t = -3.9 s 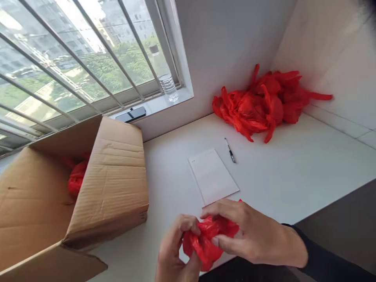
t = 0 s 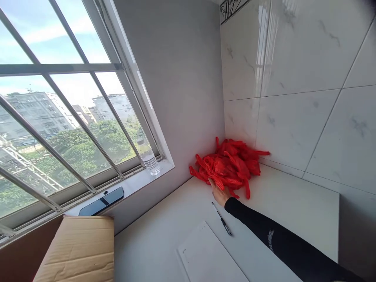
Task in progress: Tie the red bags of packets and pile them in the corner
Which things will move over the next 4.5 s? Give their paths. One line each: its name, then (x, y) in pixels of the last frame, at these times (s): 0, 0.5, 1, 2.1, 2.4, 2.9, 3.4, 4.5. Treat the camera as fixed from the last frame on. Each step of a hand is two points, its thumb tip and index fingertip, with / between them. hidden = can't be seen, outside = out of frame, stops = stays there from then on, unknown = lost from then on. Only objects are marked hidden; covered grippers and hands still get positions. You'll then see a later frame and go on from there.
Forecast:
red plastic bag of packets: hidden (217, 192) outside outside outside outside outside outside
right hand: (208, 190)/(208, 184) (218, 188)/(218, 187) (230, 269)/(226, 274) outside outside outside outside outside

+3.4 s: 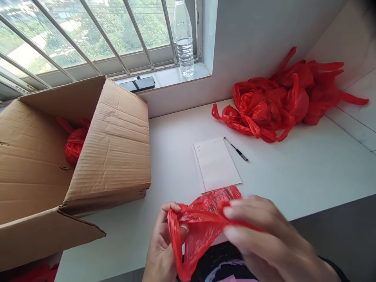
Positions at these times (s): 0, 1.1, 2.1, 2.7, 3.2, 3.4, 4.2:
red plastic bag of packets: (204, 219) (202, 228) (204, 223) (203, 223) (206, 225) (208, 225) (219, 224)
left hand: (191, 221)/(179, 214) (182, 207)/(185, 200) (183, 207)/(187, 204) (178, 206)/(183, 202) (182, 207)/(188, 200) (179, 207)/(185, 203) (188, 208)/(189, 203)
right hand: (243, 232)/(230, 221) (221, 214)/(212, 218) (214, 207)/(197, 198) (218, 211)/(198, 203) (222, 215)/(210, 211) (232, 218)/(213, 207) (249, 210)/(235, 212)

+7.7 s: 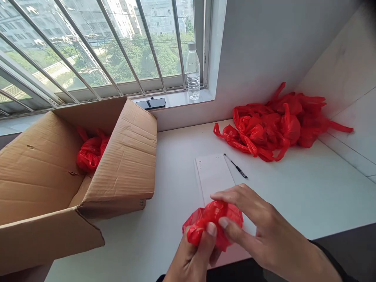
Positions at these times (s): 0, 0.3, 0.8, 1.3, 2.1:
red plastic bag of packets: (213, 223) (214, 229) (214, 234) (215, 229) (212, 229)
left hand: (211, 218)/(219, 243) (210, 216)/(212, 229) (204, 222)/(213, 210) (182, 241)/(188, 220) (215, 236)/(218, 213)
right hand: (229, 221)/(217, 208) (221, 244)/(213, 215) (213, 216)/(207, 216) (239, 205)/(232, 206) (225, 227)/(216, 208)

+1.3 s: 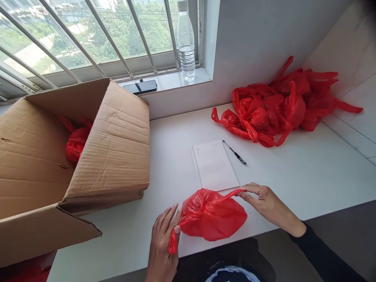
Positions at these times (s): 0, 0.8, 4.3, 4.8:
left hand: (179, 227)/(184, 207) (211, 220)/(215, 199) unknown
right hand: (235, 191)/(228, 192) (221, 211)/(212, 194) unknown

